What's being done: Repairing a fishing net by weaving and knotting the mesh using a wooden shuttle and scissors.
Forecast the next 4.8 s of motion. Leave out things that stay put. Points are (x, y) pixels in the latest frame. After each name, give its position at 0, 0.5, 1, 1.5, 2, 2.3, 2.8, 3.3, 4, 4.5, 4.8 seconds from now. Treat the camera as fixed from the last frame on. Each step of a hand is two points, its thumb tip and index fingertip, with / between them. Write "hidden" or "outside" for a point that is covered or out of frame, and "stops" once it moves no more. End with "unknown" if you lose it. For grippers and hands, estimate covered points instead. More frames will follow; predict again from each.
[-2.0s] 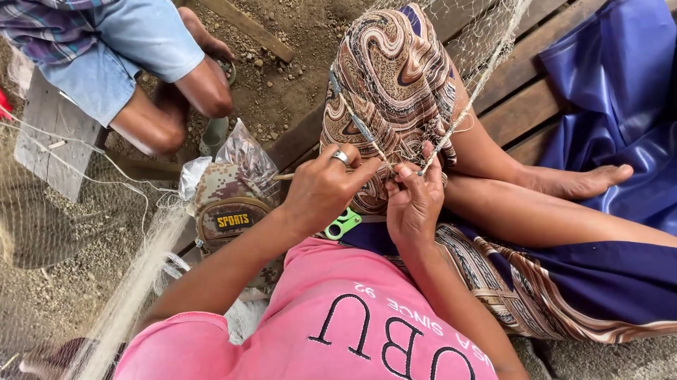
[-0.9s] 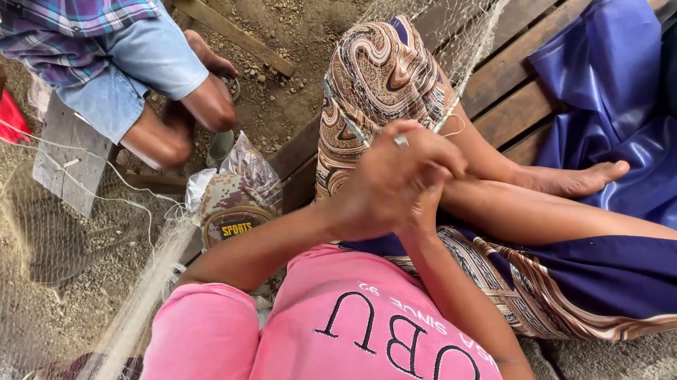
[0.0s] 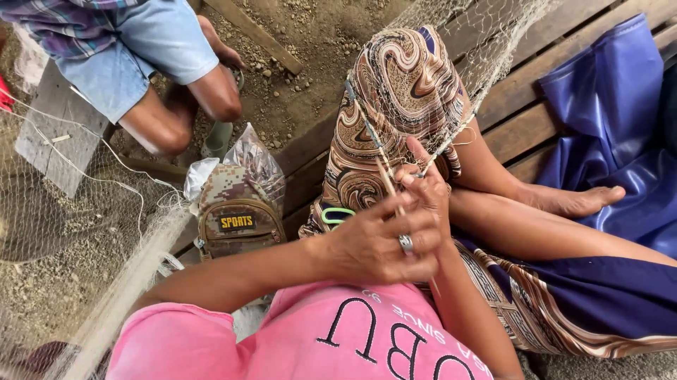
wooden netting shuttle: (400, 211) (355, 222) (360, 235) (345, 225) (390, 229) (388, 162) (431, 98) (428, 131) (379, 247) (350, 244) (347, 225)
fishing net with weighted rope: (446, 142) (446, 141) (448, 145) (460, 138) (474, 156) (487, 160) (495, 158) (488, 157) (476, 158) stops
left hand: (431, 260)/(428, 258) (358, 234)/(367, 213) (374, 240)/(392, 232) (371, 231)/(396, 224) (405, 235)/(435, 226) (437, 183)/(452, 180) (445, 140)/(440, 144) (436, 163)/(451, 181) (385, 248)/(402, 249) (352, 244)/(366, 240) (354, 231)/(370, 214)
right hand: (401, 178)/(411, 137) (392, 181)/(404, 143) (396, 183)/(410, 144) (409, 174)/(423, 143) (401, 189)/(439, 149) (437, 181)/(442, 156) (447, 178)/(448, 154) (436, 178)/(430, 150) (441, 178)/(426, 163) (431, 169)/(424, 167) (427, 168)/(421, 168)

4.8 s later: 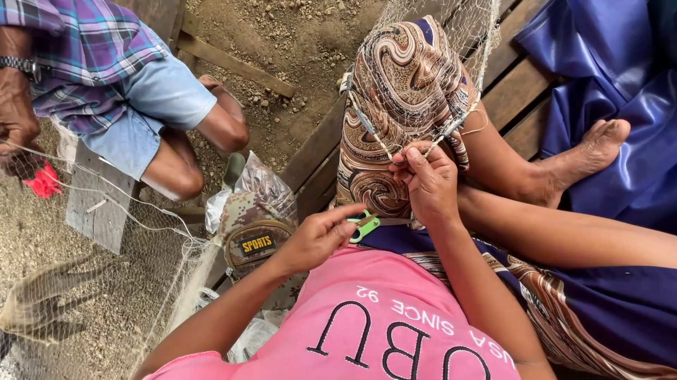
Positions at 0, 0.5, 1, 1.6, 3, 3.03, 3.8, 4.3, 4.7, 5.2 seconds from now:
wooden netting shuttle: (344, 221) (371, 222) (374, 222) (349, 152) (477, 251) (494, 260) outside outside outside outside
fishing net with weighted rope: (453, 127) (458, 129) (458, 127) (459, 129) (463, 130) (464, 129) (449, 144) (432, 9) (439, 7) (467, 52)
left hand: (351, 225)/(364, 206) (360, 220)/(374, 214) (384, 217)/(398, 215) (373, 154)/(384, 147) (508, 263)/(508, 263) (516, 273)/(524, 270) outside/(623, 81) (657, 51)/outside (675, 59)/outside (659, 140)/outside
right hand: (411, 149)/(406, 151) (421, 150)/(420, 143) (415, 162)/(422, 153) (428, 158)/(422, 155) (430, 156)/(428, 155) (430, 158)/(429, 155) (415, 159)/(424, 155) (402, 164)/(413, 168) (403, 159)/(412, 151) (398, 159)/(409, 156)

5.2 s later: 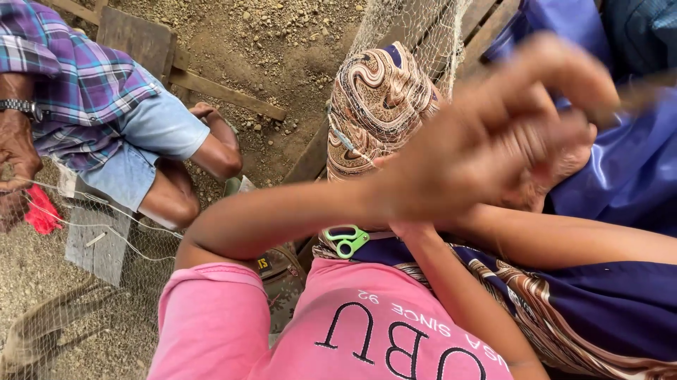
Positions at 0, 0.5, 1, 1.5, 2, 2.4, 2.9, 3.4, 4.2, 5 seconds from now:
wooden netting shuttle: (624, 99) (405, 127) (356, 96) (376, 142) (379, 271) (339, 271) (327, 272) (297, 235) (354, 87) (354, 97)
fishing net with weighted rope: (434, 69) (441, 72) (436, 138) (433, 138) (431, 135) (429, 134) (430, 130) (435, 129) (442, 128) (438, 133)
left hand: (578, 140)/(611, 112) (465, 140)/(520, 147) (383, 131)/(387, 145) (397, 169)/(402, 180) (387, 279)/(405, 279) (340, 268)/(354, 267) (325, 271)/(338, 269) (319, 237)/(333, 232) (380, 125)/(385, 132) (388, 136)/(392, 144)
right hand: (379, 172)/(390, 168) (402, 168)/(396, 167) (407, 169)/(400, 167) (406, 170)/(403, 166) (409, 163)/(393, 160) (394, 157)/(391, 159) (393, 158)/(390, 159) (403, 157)/(398, 155) (418, 158)/(410, 151) (415, 164)/(406, 154)

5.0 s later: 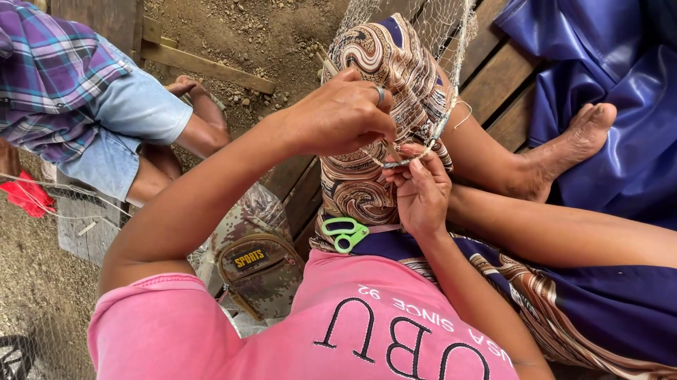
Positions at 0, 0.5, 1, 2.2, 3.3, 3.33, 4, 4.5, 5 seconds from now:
wooden netting shuttle: (344, 90) (372, 127) (409, 223) (535, 264) (340, 96) (337, 95) (327, 102) (418, 175) (540, 283)
left hand: (383, 134)/(388, 143) (391, 151)/(407, 165) (430, 271)/(435, 262) (551, 262)/(560, 280) (402, 132)/(426, 123) (394, 132)/(409, 128) (371, 121)/(369, 127) (430, 187)/(465, 184) (541, 290)/(569, 286)
right hand: (414, 162)/(404, 150) (417, 169)/(412, 162) (417, 158)/(414, 158) (414, 171)/(408, 165) (415, 160)/(408, 146) (415, 160)/(407, 145) (415, 161)/(412, 141) (415, 165)/(418, 145) (413, 166)/(407, 154)

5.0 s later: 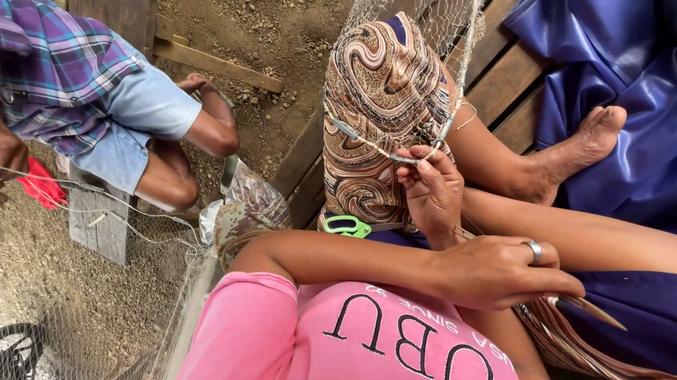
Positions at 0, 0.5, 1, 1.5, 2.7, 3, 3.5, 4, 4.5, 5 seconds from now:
wooden netting shuttle: (550, 287) (559, 278) (451, 186) (343, 95) (399, 137) (430, 271) (431, 297) (437, 302) (439, 312) (311, 186)
left hand: (551, 293)/(580, 291) (561, 284)/(592, 279) (511, 221)/(549, 217) (379, 118)/(387, 133) (437, 191)/(427, 193) (457, 297)/(468, 302) (437, 312)/(459, 312) (443, 315)/(466, 318) (442, 322)/(469, 332) (343, 174)/(366, 157)
right hand: (421, 165)/(415, 152) (422, 164)/(419, 155) (425, 162)/(422, 148) (425, 162)/(423, 143) (431, 160)/(431, 162) (426, 150)/(426, 145) (418, 153)/(424, 149) (412, 157)/(428, 137) (401, 160)/(423, 122) (405, 157)/(433, 124)

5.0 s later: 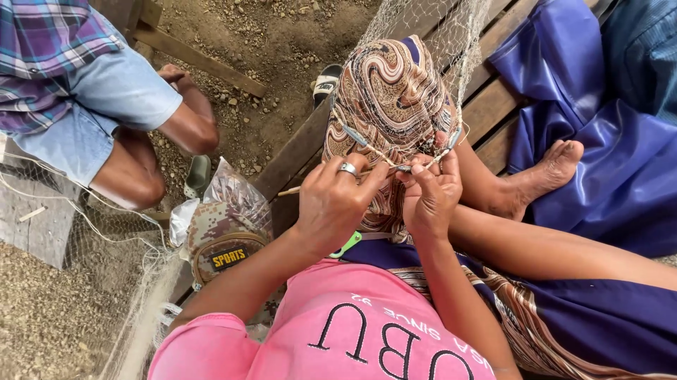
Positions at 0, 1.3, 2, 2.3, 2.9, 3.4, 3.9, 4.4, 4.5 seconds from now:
wooden netting shuttle: (333, 183) (450, 162) (375, 125) (394, 133) (440, 287) (449, 345) (417, 357) (312, 256) (320, 256)
fishing net with weighted rope: (454, 137) (467, 128) (451, 133) (451, 134) (448, 136) (439, 140) (443, 136) stops
left hand: (366, 173)/(392, 159) (486, 161)/(474, 155) (421, 167)/(418, 169) (414, 171)/(406, 179) (464, 317)/(491, 329) (464, 370)/(494, 377) (407, 366)/(433, 363) (310, 257)/(337, 254) (317, 262)/(347, 260)
right hand: (414, 165)/(439, 138) (423, 159)/(452, 133) (415, 163)/(435, 133) (415, 164)/(434, 135) stops

